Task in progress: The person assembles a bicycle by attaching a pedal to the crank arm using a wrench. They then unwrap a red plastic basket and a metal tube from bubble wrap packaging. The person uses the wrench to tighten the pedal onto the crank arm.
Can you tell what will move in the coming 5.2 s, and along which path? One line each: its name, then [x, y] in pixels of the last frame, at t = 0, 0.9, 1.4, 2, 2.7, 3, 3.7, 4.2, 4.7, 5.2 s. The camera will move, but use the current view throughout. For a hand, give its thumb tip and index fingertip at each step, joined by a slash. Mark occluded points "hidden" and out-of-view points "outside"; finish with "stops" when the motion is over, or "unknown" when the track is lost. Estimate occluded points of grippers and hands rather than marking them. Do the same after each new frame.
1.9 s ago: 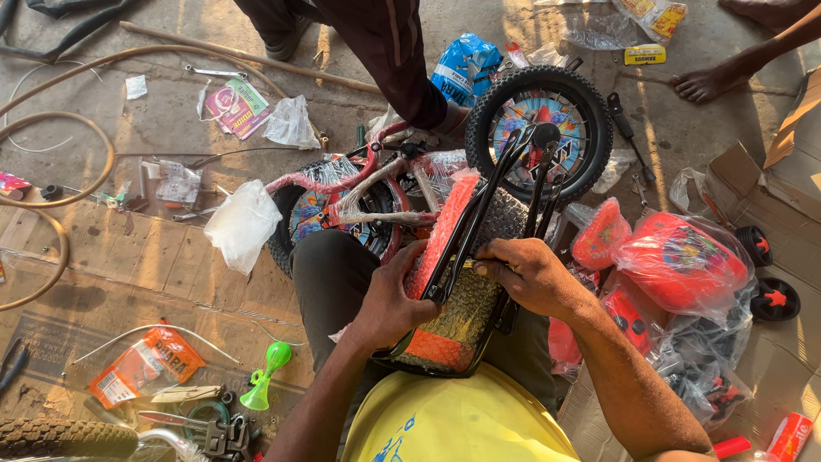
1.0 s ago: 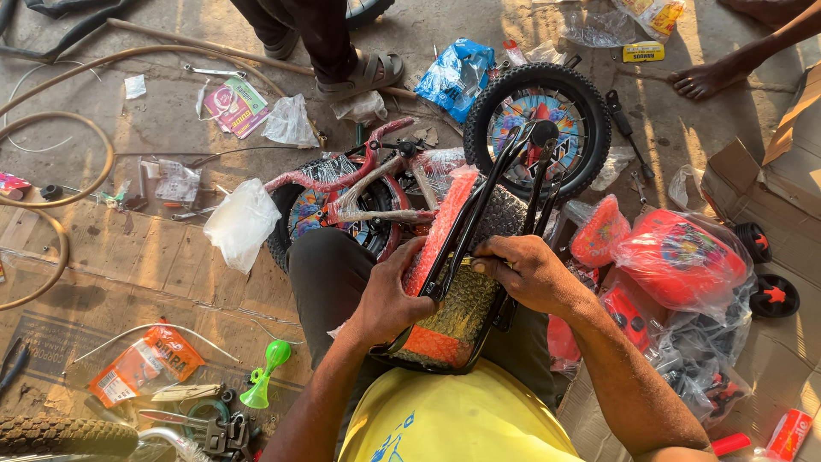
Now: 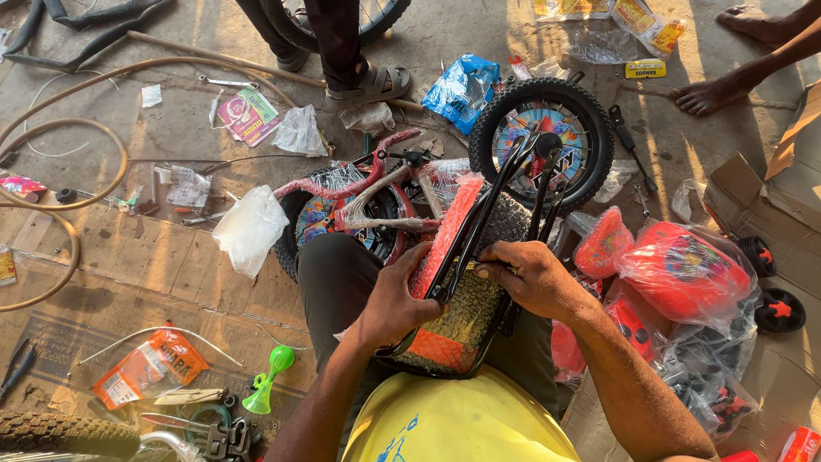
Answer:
black bicycle carrier rack with red bubble-wrapped seat: [467, 277] [467, 274] [469, 251] [467, 262] [473, 256] [468, 241] [441, 160] [431, 148] [423, 168] [419, 184]
small metal wrench: [476, 266] [473, 264] [482, 248] [480, 244] [469, 283] [445, 278] [510, 128] [449, 156] [442, 163] [438, 168]
left hand: [439, 307]/[434, 246] [437, 303]/[435, 243] [435, 287]/[431, 226] [435, 296]/[432, 238] [434, 293]/[432, 237] [437, 290]/[433, 235] [389, 213]/[390, 151] [392, 196]/[385, 148] [394, 208]/[396, 161] [390, 207]/[387, 171]
right hand: [481, 271]/[481, 262] [477, 270]/[479, 259] [496, 256]/[491, 245] [503, 239]/[489, 231] [474, 343]/[465, 323] [443, 301]/[438, 271] [523, 156]/[513, 143] [459, 150]/[468, 146] [450, 154]/[450, 147] [445, 160]/[451, 153]

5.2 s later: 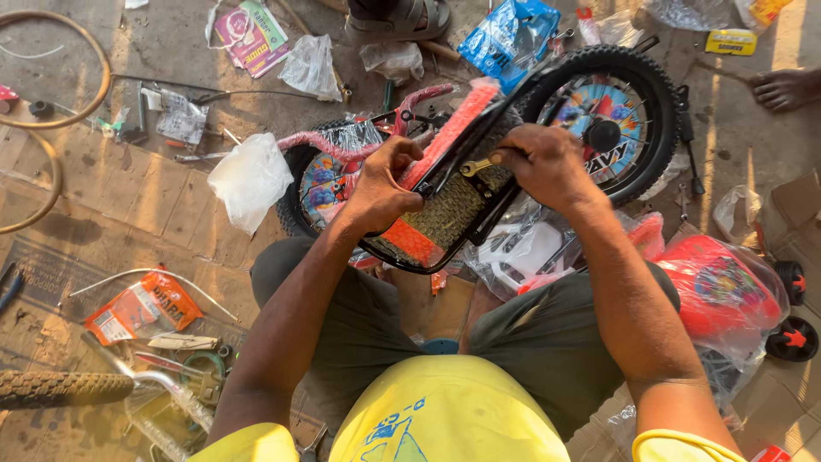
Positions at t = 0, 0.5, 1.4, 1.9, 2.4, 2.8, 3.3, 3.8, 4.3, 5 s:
black bicycle carrier rack with red bubble-wrapped seat: [455, 180] [449, 164] [464, 154] [461, 158] [453, 161] [454, 154] [444, 136] [444, 118] [470, 130] [467, 130]
small metal wrench: [481, 164] [468, 160] [477, 147] [481, 153] [472, 151] [473, 151] [460, 141] [473, 153] [490, 133] [478, 132]
left hand: [417, 202]/[420, 157] [414, 191]/[409, 151] [421, 190]/[425, 156] [424, 190]/[423, 159] [419, 188]/[414, 157] [419, 184]/[413, 153] [415, 167]/[402, 137] [410, 156]/[392, 126] [426, 175]/[417, 142] [422, 174]/[419, 144]
right hand: [493, 156]/[500, 148] [479, 154]/[489, 157] [489, 141]/[498, 144] [493, 150]/[496, 147] [483, 157]/[488, 146] [486, 155]/[486, 147] [467, 149]/[468, 147] [489, 160]/[484, 161] [504, 131]/[501, 125] [493, 132]/[492, 134]

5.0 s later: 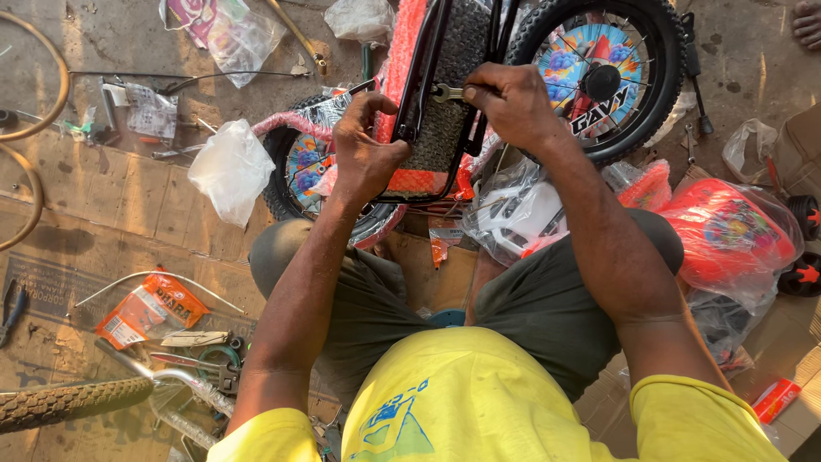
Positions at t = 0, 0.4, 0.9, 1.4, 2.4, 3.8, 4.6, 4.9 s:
black bicycle carrier rack with red bubble-wrapped seat: [440, 90] [444, 93] [440, 86] [424, 90] [457, 91] [458, 134] [517, 128] [524, 138]
small metal wrench: [453, 92] [457, 94] [452, 97] [538, 25] hidden hidden hidden hidden
left hand: [399, 142]/[392, 110] [404, 148]/[396, 118] [402, 144]/[390, 116] [390, 126]/[367, 88] [374, 105]/[405, 96] [392, 112]/[422, 97] [550, 199]/[567, 143] [556, 207]/[610, 151]
right hand: [468, 90]/[468, 93] [472, 90]/[473, 95] [462, 95]/[459, 102] [505, 47]/[510, 46] [501, 66]/[476, 67] [537, 38]/[513, 50] [565, 106]/[549, 111] [573, 140]/[558, 144]

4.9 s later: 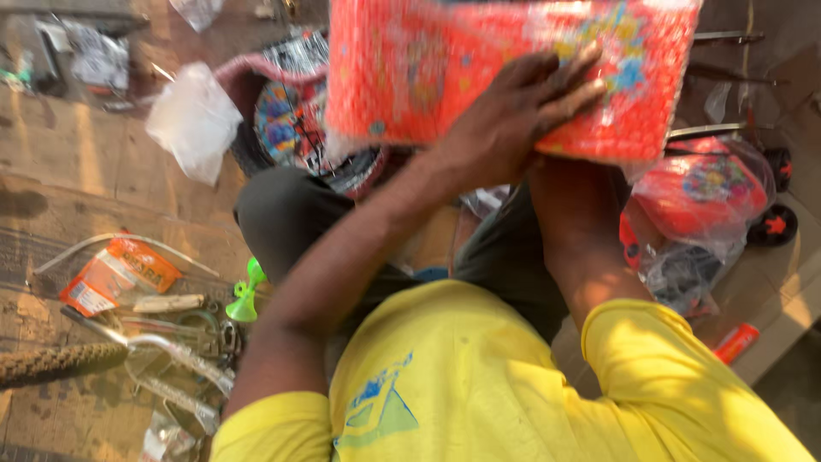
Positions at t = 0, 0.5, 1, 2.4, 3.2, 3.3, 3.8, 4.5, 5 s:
black bicycle carrier rack with red bubble-wrapped seat: [507, 74] [508, 72] [412, 61] [392, 73] [401, 80] [418, 91] [388, 76] [390, 73] [385, 65]
left hand: [542, 150]/[603, 81] [537, 162]/[590, 68] [340, 37]/[338, 1] [375, 88]/[355, 77] [386, 105]/[364, 97] [403, 116]/[380, 93] [364, 89]/[347, 69] [383, 92]/[349, 100] [374, 92]/[341, 99]
right hand: [559, 79]/[542, 84] [543, 80]/[528, 84] outside [420, 133]/[417, 122] [432, 143]/[425, 124] [440, 136]/[439, 125] [414, 136]/[407, 144] [404, 137]/[399, 151] [407, 140]/[403, 152]

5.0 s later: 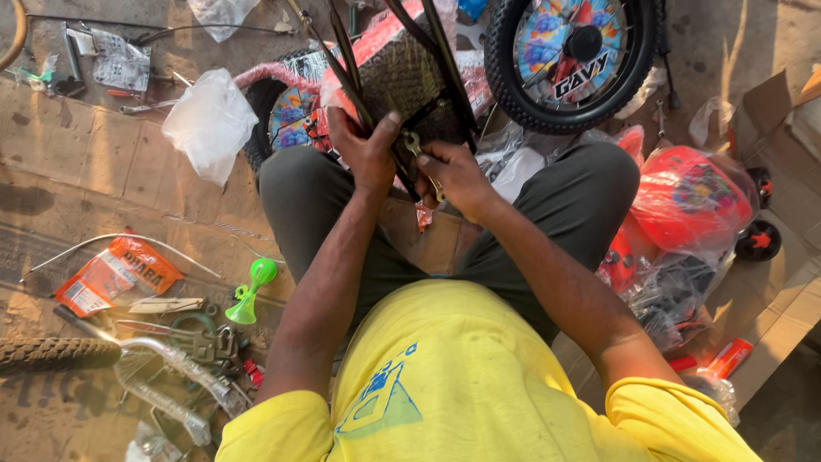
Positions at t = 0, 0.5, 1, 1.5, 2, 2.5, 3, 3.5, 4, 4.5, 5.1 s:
black bicycle carrier rack with red bubble-wrapped seat: [404, 87] [410, 91] [409, 91] [409, 93] [416, 99] [410, 111] [405, 106] [407, 107] [427, 104] [414, 108] [398, 108]
small metal wrench: [421, 157] [424, 141] [424, 139] [415, 139] [446, 102] [480, 59] [519, 11] hidden hidden hidden hidden
left hand: [393, 112]/[360, 118] [401, 113]/[375, 103] [395, 107]/[375, 108] [396, 106]/[368, 112] [402, 117]/[379, 111] [370, 117]/[369, 90] [362, 116]/[362, 101] [355, 103]/[367, 83] [348, 101]/[365, 89] [330, 107]/[372, 88] [371, 114]/[368, 90]
right hand: [421, 159]/[416, 170] [426, 148]/[426, 143] [431, 143]/[432, 144] [425, 148]/[424, 149] [448, 137]/[447, 139] [547, 0]/[538, 14] [516, 27]/[509, 37] [461, 51]/[456, 62] [464, 68]/[459, 72] [456, 68]/[454, 74] [451, 59]/[449, 76]

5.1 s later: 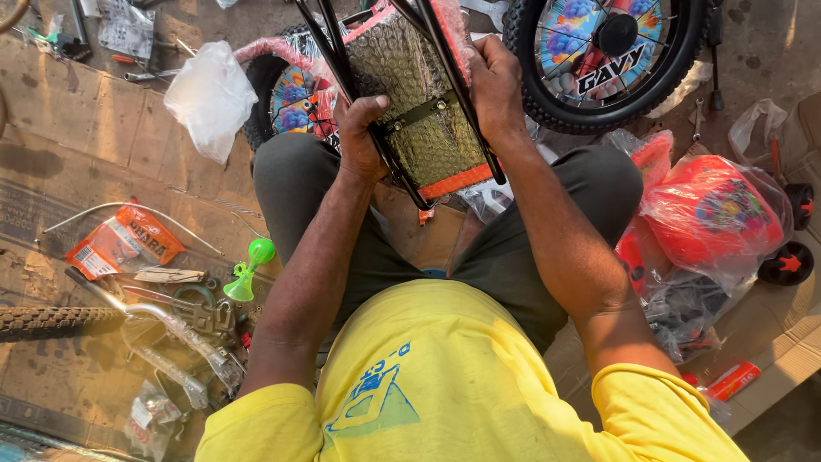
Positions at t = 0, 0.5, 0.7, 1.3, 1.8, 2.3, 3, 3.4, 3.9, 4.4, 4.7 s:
black bicycle carrier rack with red bubble-wrapped seat: [408, 96] [411, 98] [405, 98] [407, 103] [409, 88] [413, 96] [422, 88] [430, 84] [413, 84] stops
small metal wrench: hidden hidden [512, 22] [409, 120] [416, 145] [425, 117] [428, 117] [430, 134] [415, 147] [415, 119] [419, 122]
left hand: [379, 101]/[378, 75] [382, 86]/[376, 79] [376, 79]/[362, 74] [395, 78]/[379, 78] [396, 75]/[370, 95] [407, 84]/[379, 93] [417, 87]/[384, 95] [421, 93]/[386, 90] [404, 77]/[360, 98] [406, 85]/[369, 87] [414, 88]/[370, 97]
right hand: [468, 48]/[464, 65] [468, 51]/[460, 64] [505, 42]/[496, 47] [417, 107]/[425, 103] [429, 167]/[426, 171] [447, 103]/[457, 100] [449, 106]/[449, 105] [449, 135]/[453, 133] [428, 157]/[424, 159] [433, 109]/[439, 106] [438, 112]/[445, 108]

